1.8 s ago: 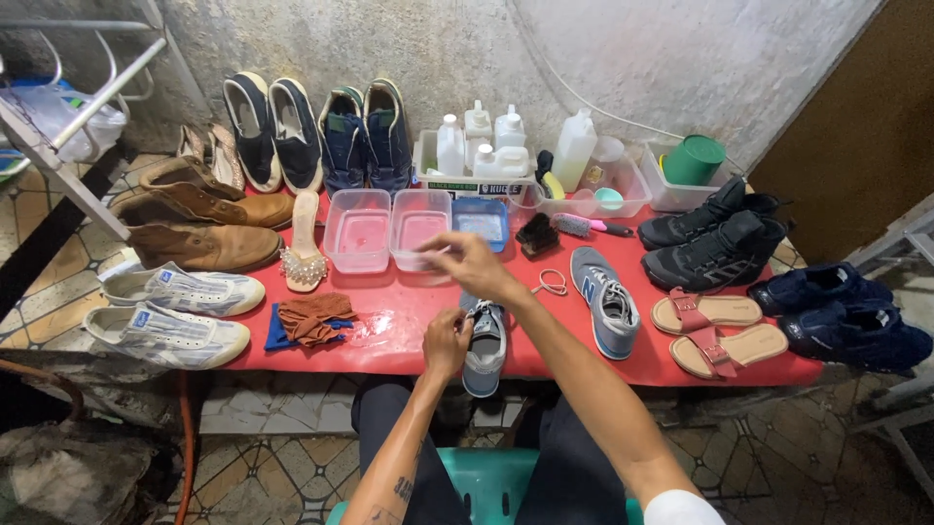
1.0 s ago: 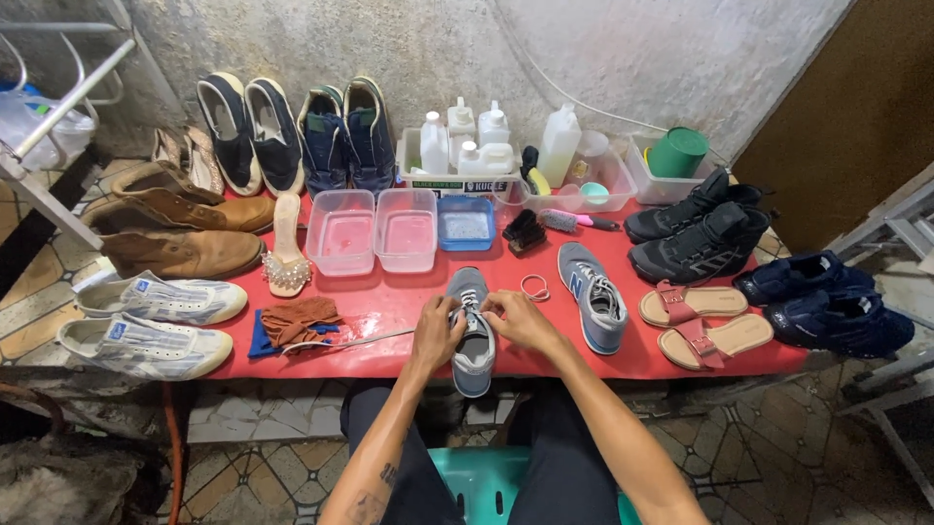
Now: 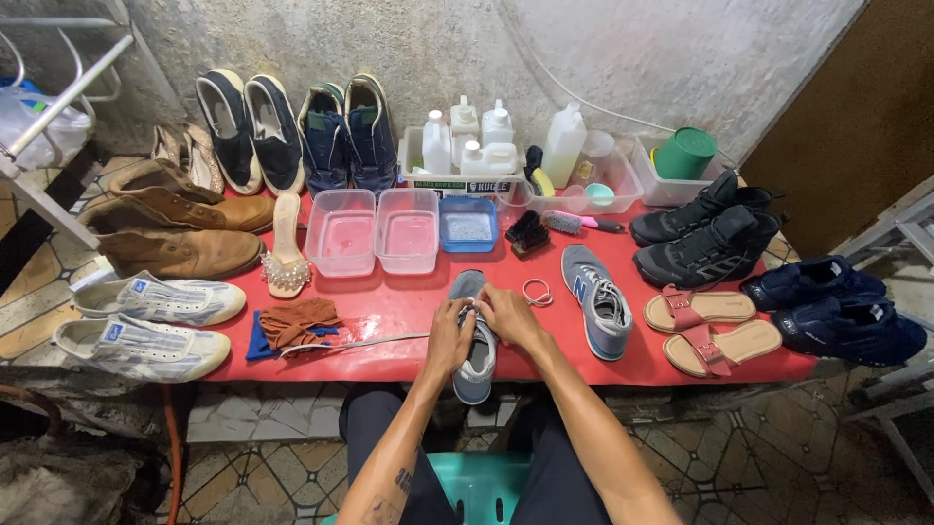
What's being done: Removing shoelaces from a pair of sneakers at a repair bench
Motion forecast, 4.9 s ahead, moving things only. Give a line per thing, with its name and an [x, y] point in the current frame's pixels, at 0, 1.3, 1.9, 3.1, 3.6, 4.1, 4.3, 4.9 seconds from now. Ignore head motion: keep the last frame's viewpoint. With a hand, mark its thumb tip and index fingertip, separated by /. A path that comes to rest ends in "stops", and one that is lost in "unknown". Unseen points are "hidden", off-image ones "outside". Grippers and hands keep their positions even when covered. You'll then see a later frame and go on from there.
white shoelace: [473, 308] [479, 310] [483, 304] [503, 299] [505, 300] [511, 301] [514, 293] [515, 320]
right hand: [477, 305]/[480, 301] [489, 305]/[491, 291] [496, 302]/[505, 306] [527, 280]/[543, 276] [542, 264]/[527, 282] [550, 300]/[556, 299] [570, 270]/[580, 272] [576, 307]/[588, 284]

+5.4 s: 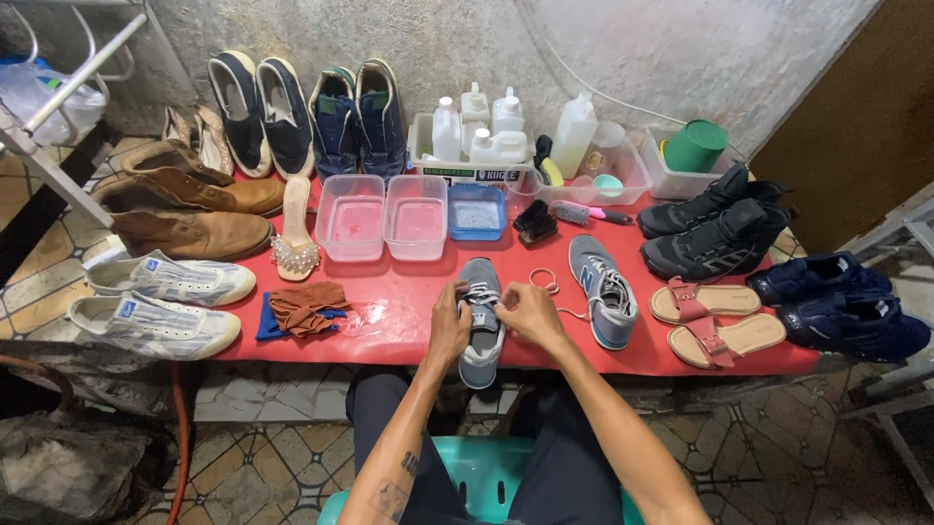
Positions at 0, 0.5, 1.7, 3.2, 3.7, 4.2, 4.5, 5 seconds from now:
left hand: [464, 305]/[467, 283] [464, 304]/[460, 295] [464, 308]/[460, 305] stops
right hand: [495, 310]/[503, 307] [507, 313]/[513, 307] [474, 292]/[471, 293] [464, 289]/[464, 283] [471, 291]/[470, 288] [478, 267]/[473, 258] [471, 285]/[471, 281] [530, 224]/[532, 220]

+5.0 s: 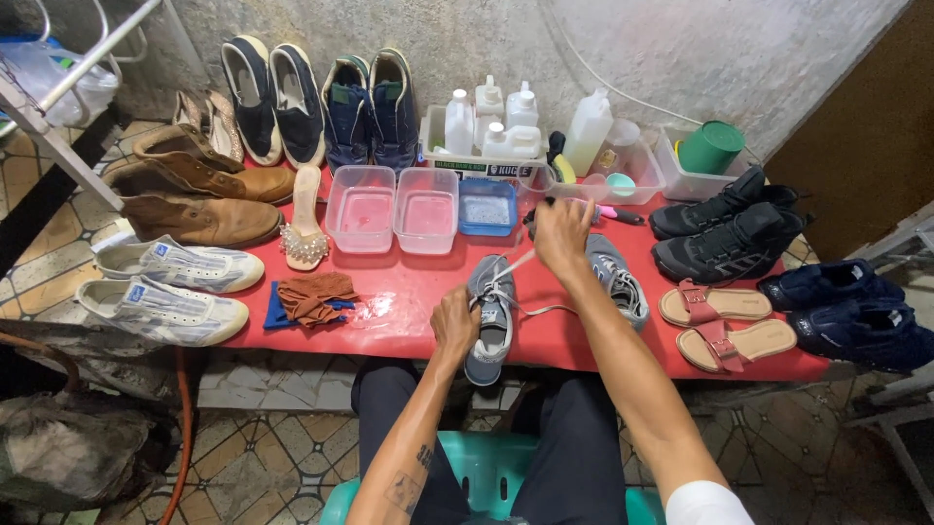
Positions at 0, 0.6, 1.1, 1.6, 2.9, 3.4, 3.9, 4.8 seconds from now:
white shoelace: [499, 280] [489, 287] [490, 288] [485, 301] [482, 296] [492, 295] [507, 282] [498, 303]
left hand: [474, 304]/[469, 302] [472, 305]/[469, 303] [474, 302]/[470, 302] [477, 306]/[470, 301] [478, 302]/[476, 303] [478, 302]/[473, 316] [471, 310]/[468, 316] [482, 320]/[491, 289]
right hand: [541, 223]/[543, 219] [489, 241]/[482, 238] [469, 242]/[472, 240] [484, 284]/[490, 281] [488, 284]/[489, 285] [514, 278]/[524, 290] [622, 239]/[623, 247] [505, 287]/[501, 278]

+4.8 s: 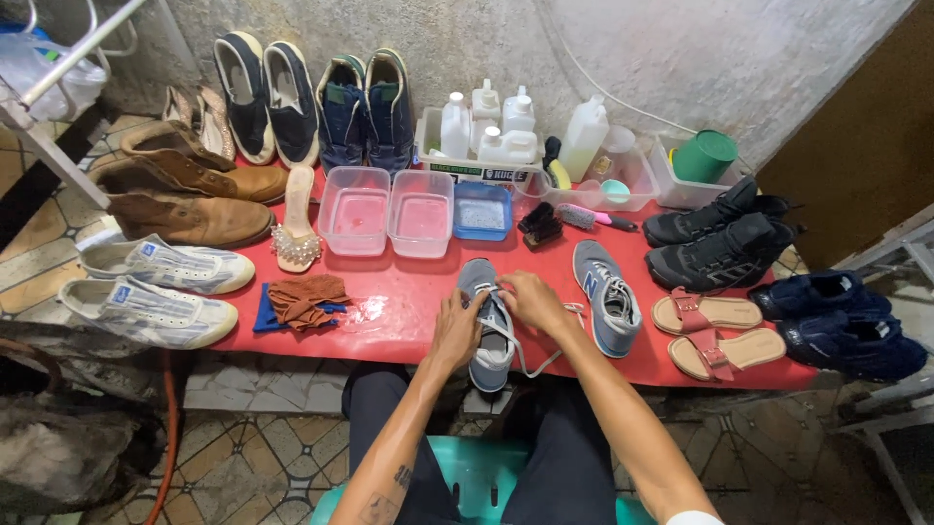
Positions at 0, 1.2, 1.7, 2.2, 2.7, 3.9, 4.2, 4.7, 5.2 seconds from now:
white shoelace: [495, 309] [496, 320] [497, 314] [494, 310] [495, 309] [496, 309] [496, 301] [502, 293] [511, 288]
right hand: [501, 293]/[498, 284] [489, 287]/[491, 278] [491, 289]/[496, 287] [493, 290]/[497, 290] [496, 290]/[496, 288] [497, 294]/[496, 282] [506, 285]/[503, 280] [522, 258]/[525, 258] [560, 242]/[557, 253]

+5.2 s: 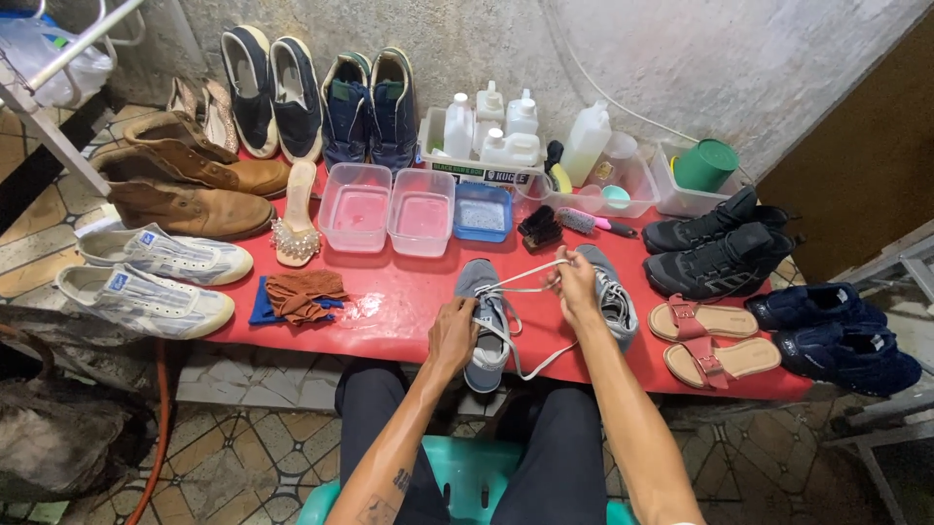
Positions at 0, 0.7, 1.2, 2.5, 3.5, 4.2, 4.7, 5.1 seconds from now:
white shoelace: [509, 289] [512, 288] [513, 286] [494, 314] [496, 314] [491, 301] stops
right hand: [560, 245]/[556, 255] [579, 254]/[585, 250] [603, 248]/[625, 258] [482, 291]/[476, 289] [486, 294]/[482, 294] [487, 287]/[488, 279] [485, 269]/[483, 263] [473, 291]/[464, 287]

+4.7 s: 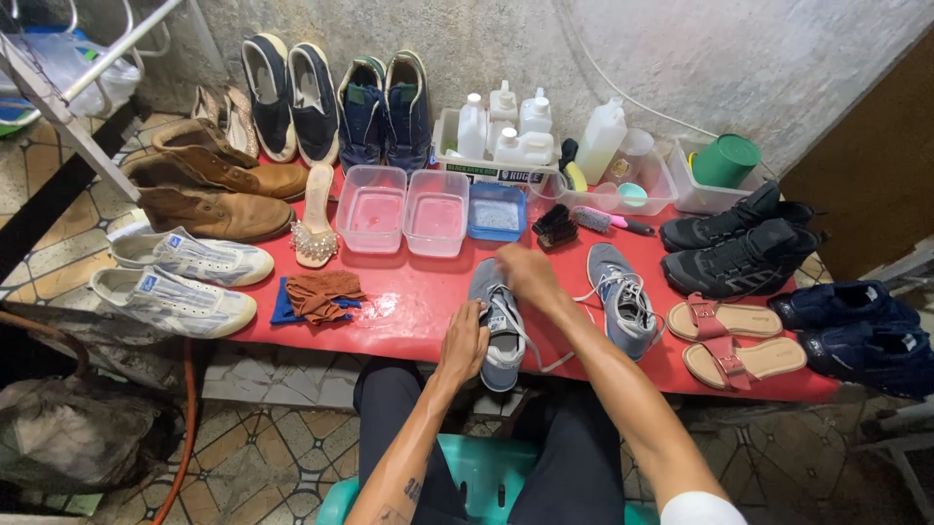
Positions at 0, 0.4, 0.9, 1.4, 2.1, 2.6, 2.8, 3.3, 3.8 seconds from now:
left hand: [484, 329]/[486, 309] [486, 330]/[486, 309] [487, 330]/[487, 308] [489, 331]/[487, 309] [489, 333]/[489, 306] [490, 331]/[491, 310] [490, 332]/[491, 309] [493, 322]/[488, 317] [499, 313]/[481, 297]
right hand: [499, 268]/[498, 262] [488, 289]/[479, 286] [530, 219]/[533, 220] [488, 286]/[491, 285] [559, 250]/[566, 249] [496, 209]/[493, 185] [492, 210]/[475, 194] [395, 343]/[398, 345] [505, 291]/[510, 289]

